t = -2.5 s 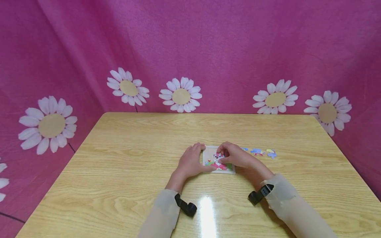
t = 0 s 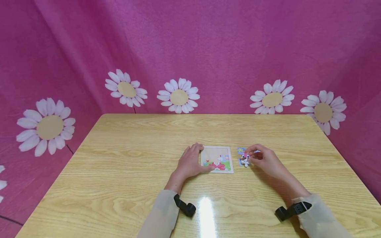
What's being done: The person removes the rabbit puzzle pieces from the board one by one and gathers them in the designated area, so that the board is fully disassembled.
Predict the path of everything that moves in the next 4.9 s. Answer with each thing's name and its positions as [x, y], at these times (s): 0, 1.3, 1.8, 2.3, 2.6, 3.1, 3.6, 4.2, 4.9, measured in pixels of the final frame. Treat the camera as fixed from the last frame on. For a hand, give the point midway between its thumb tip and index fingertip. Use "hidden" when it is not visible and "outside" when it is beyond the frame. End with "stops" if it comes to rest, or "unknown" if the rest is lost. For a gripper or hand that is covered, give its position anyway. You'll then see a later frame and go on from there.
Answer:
rabbit face puzzle piece: [245, 159] [258, 162] [258, 163] hidden hidden hidden hidden [259, 162] [259, 162]
right hand: [248, 154] [259, 158] [259, 157] [244, 157] [231, 156] [224, 155] stops

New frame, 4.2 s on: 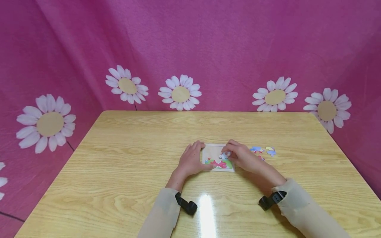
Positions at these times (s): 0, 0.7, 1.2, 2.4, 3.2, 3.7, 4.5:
pale blue and white puzzle piece: [225, 156] [225, 156] [225, 156] [244, 157] [264, 159] [272, 161] [274, 161]
right hand: [226, 153] [226, 153] [225, 153] [246, 152] [264, 154] [272, 156] [273, 157]

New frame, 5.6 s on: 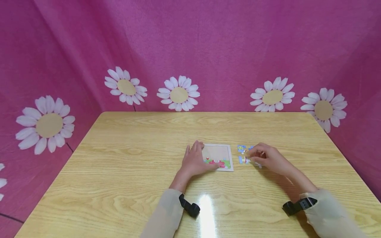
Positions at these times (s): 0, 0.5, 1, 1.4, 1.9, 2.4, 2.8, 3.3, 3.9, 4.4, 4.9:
green corner puzzle piece with flower: [208, 162] [208, 162] [208, 162] [208, 163] [208, 163] [208, 163] [217, 164] [229, 167] [242, 170] [245, 172] [246, 173]
right hand: [249, 155] [229, 155] [214, 158] [211, 160] [212, 160] [212, 158] [220, 159] [232, 162] [244, 165] [247, 166] [247, 167]

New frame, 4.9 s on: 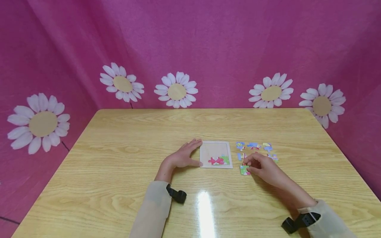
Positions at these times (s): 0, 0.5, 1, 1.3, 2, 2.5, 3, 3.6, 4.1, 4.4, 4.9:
pink rabbit body puzzle piece: [215, 161] [215, 161] [215, 161] [215, 161] [215, 161] [215, 160] [215, 160] [225, 161] [237, 163] [244, 165] [255, 169]
right hand: [246, 164] [244, 163] [232, 160] [221, 157] [220, 159] [220, 158] [221, 157] [231, 158] [242, 160] [248, 162] [259, 165]

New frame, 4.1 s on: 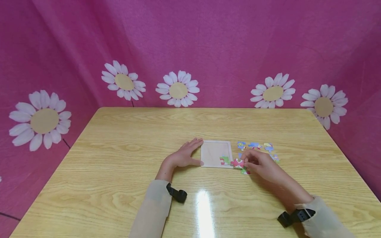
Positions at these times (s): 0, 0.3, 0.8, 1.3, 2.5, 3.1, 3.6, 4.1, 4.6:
pink rabbit body puzzle piece: [238, 163] [245, 165] [256, 169] [261, 170] stops
right hand: [243, 160] [249, 162] [260, 165] [265, 166] [243, 160] [226, 156] [227, 157] [228, 155] [234, 155]

